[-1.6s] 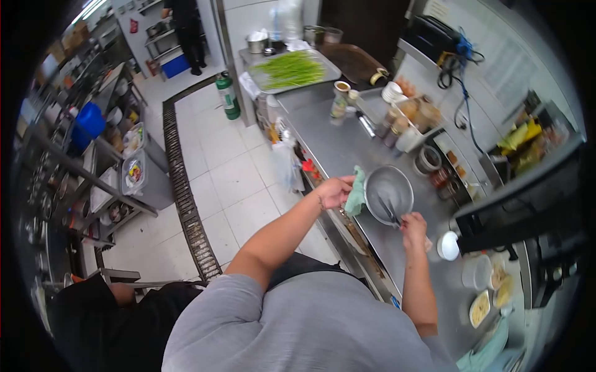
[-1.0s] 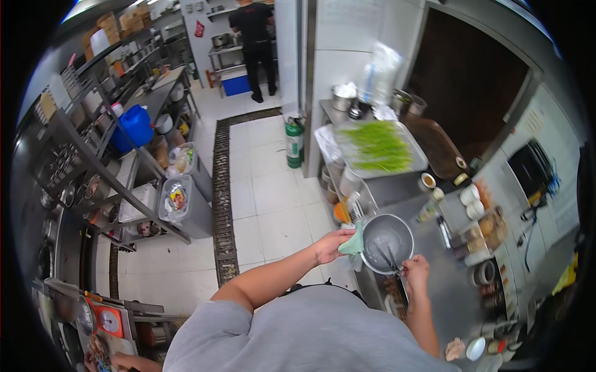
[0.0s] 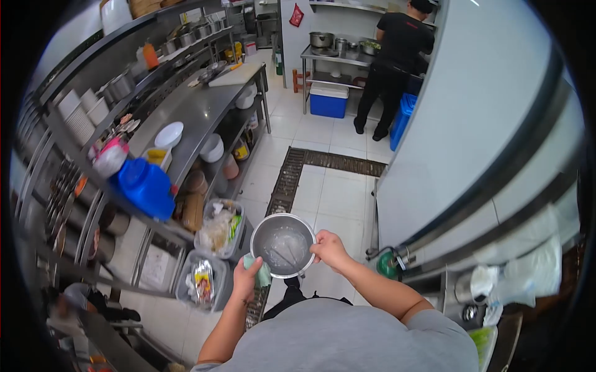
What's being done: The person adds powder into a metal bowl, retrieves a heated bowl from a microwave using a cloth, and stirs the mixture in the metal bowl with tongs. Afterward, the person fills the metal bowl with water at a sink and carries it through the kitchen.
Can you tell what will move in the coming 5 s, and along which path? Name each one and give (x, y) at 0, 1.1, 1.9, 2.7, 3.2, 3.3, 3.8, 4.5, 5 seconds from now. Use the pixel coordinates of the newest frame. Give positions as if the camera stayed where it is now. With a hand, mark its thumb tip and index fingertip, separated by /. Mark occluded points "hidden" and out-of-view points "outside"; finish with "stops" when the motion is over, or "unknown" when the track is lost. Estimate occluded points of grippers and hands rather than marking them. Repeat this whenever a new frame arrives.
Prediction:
metal mixing bowl: (283, 246) (278, 64) (263, 35) (240, 35) (226, 33) (225, 31) (217, 33) (211, 33) (209, 34)
green cloth: (260, 272) (269, 67) (259, 38) (237, 36) (224, 34) (223, 33) (216, 33) (210, 34) (209, 35)
small metal tongs: (286, 255) (280, 67) (266, 36) (242, 34) (228, 33) (227, 32) (219, 32) (212, 33) (211, 34)
left hand: (261, 258)/(260, 257) (271, 64)/(269, 65) (259, 36)/(258, 37) (236, 35)/(236, 36) (224, 34)/(223, 34) (222, 32)/(222, 33) (215, 33)/(215, 34) (209, 33)/(209, 34) (208, 34)/(208, 35)
right hand: (313, 248)/(317, 245) (320, 83)/(324, 85) (283, 40)/(284, 42) (268, 49)/(269, 50) (252, 43)/(253, 44) (254, 44)/(254, 45) (233, 31)/(233, 32) (208, 35)/(207, 35) (206, 37)/(205, 37)

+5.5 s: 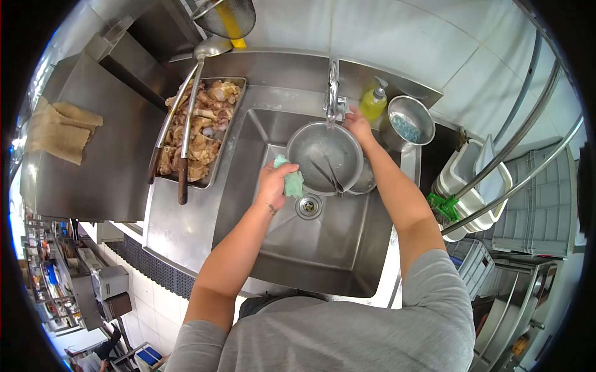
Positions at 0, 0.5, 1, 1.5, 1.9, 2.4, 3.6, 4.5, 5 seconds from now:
metal mixing bowl: (324, 158) (323, 154) (288, 181) (194, 238) (178, 234) (176, 236) (178, 235) stops
green cloth: (291, 178) (292, 176) (260, 210) (185, 260) (170, 251) (171, 252) (172, 251) stops
small metal tongs: (330, 175) (329, 170) (284, 199) (202, 245) (179, 233) (183, 245) stops
chrome gooseneck faucet: (332, 93) (334, 90) (331, 75) stops
left hand: (297, 166)/(291, 162) (298, 166)/(291, 161) (262, 199)/(257, 194) (183, 251)/(181, 246) (165, 243)/(169, 237) (163, 242)/(168, 236) (166, 242)/(170, 234) stops
right hand: (347, 124)/(350, 107) (347, 111)/(348, 103) (298, 206)/(302, 193) (213, 249)/(215, 246) (186, 242)/(189, 239) (190, 251)/(192, 248) (186, 244)/(190, 243) (186, 251)/(194, 249) (185, 253)/(190, 249)

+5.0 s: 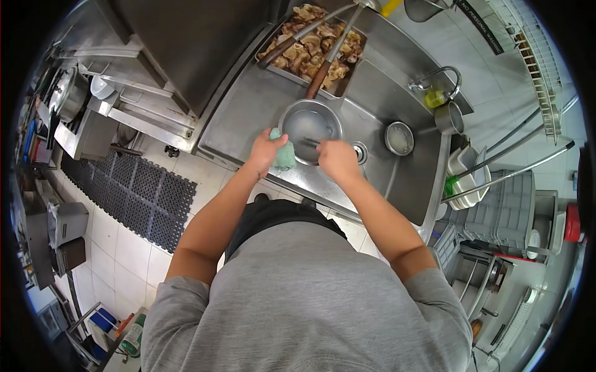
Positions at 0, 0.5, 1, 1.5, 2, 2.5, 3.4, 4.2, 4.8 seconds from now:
small metal tongs: (312, 142) (316, 146) (313, 138) (309, 130) (319, 130) (316, 143) (311, 127) (322, 141) (326, 130)
right hand: (322, 150)/(324, 148) (327, 138)/(328, 140) (324, 137)/(326, 137) (327, 134)/(328, 134) (326, 132)/(327, 132) (329, 129)/(331, 129) (327, 137)/(327, 138) (329, 131)/(330, 130) (343, 133)/(346, 131)

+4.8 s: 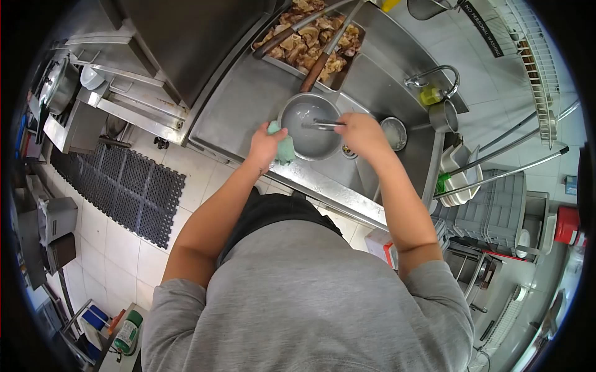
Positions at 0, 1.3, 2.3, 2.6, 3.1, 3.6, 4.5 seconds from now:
metal mixing bowl: (310, 126) (425, 111) (434, 109) (438, 109) (396, 110) (391, 121) (359, 130)
green cloth: (283, 145) (407, 119) (418, 117) (422, 116) (382, 127) (376, 141) (337, 160)
small metal tongs: (323, 125) (415, 78) hidden hidden (431, 95) (428, 112) (407, 106)
left hand: (286, 129)/(273, 124) (412, 112)/(407, 106) (423, 109)/(419, 105) (426, 109)/(422, 106) (386, 116)/(382, 109) (379, 130)/(375, 123) (340, 149)/(332, 141)
right hand: (340, 128)/(343, 126) (426, 92)/(426, 87) (417, 119)/(419, 113) (424, 115)/(421, 109) (433, 99)/(432, 101) (431, 99)/(428, 95) (434, 90)/(431, 89)

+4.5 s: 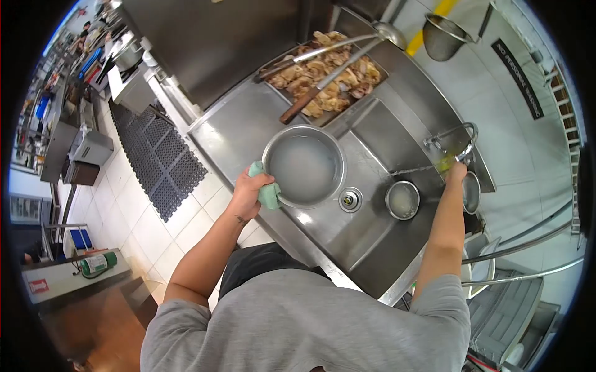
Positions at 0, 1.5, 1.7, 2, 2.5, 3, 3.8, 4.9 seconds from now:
metal mixing bowl: (304, 166) (75, 188) (63, 189) (52, 193) (45, 196) (38, 204) (29, 192) (30, 157)
green cloth: (266, 188) (77, 210) (66, 207) (55, 208) (46, 210) (38, 215) (29, 201) (28, 164)
small metal tongs: (419, 169) (70, 178) (57, 186) (49, 187) (46, 188) (39, 198) (30, 188) (30, 156)
left hand: (272, 178)/(270, 168) (74, 204)/(74, 202) (63, 203)/(64, 202) (53, 206)/(53, 205) (45, 208)/(45, 208) (36, 212)/(38, 212) (28, 198)/(29, 198) (28, 162)/(29, 161)
right hand: (455, 155)/(453, 154) (70, 179)/(70, 175) (55, 183)/(55, 180) (48, 183)/(47, 181) (44, 183)/(45, 183) (38, 194)/(38, 193) (29, 185)/(30, 184) (30, 153)/(31, 153)

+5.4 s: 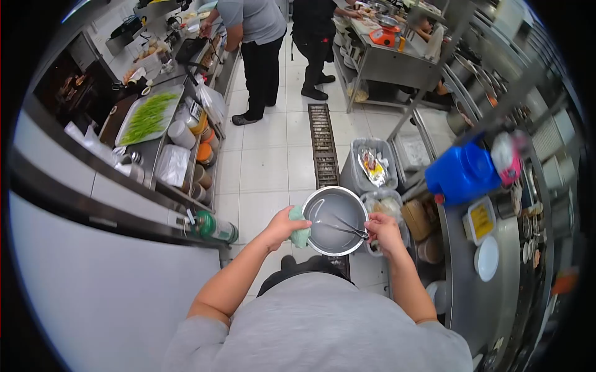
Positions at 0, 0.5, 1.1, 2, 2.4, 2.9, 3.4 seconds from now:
metal mixing bowl: (334, 220) (308, 103) (295, 48) (288, 11) (288, 4) (279, 0) outside
green cloth: (299, 228) (283, 111) (276, 52) (276, 15) (278, 7) (270, 3) (260, 3)
small metal tongs: (347, 228) (318, 108) (303, 53) (296, 12) (296, 4) (285, 1) outside
left hand: (310, 223)/(304, 213) (289, 102)/(283, 105) (280, 47)/(280, 50) (278, 13)/(277, 13) (279, 5)/(278, 6) (270, 1)/(269, 2) (259, 1)/(258, 3)
right hand: (366, 222)/(365, 219) (332, 101)/(331, 102) (312, 47)/(313, 48) (300, 7)/(300, 9) (299, 0)/(298, 1) outside outside

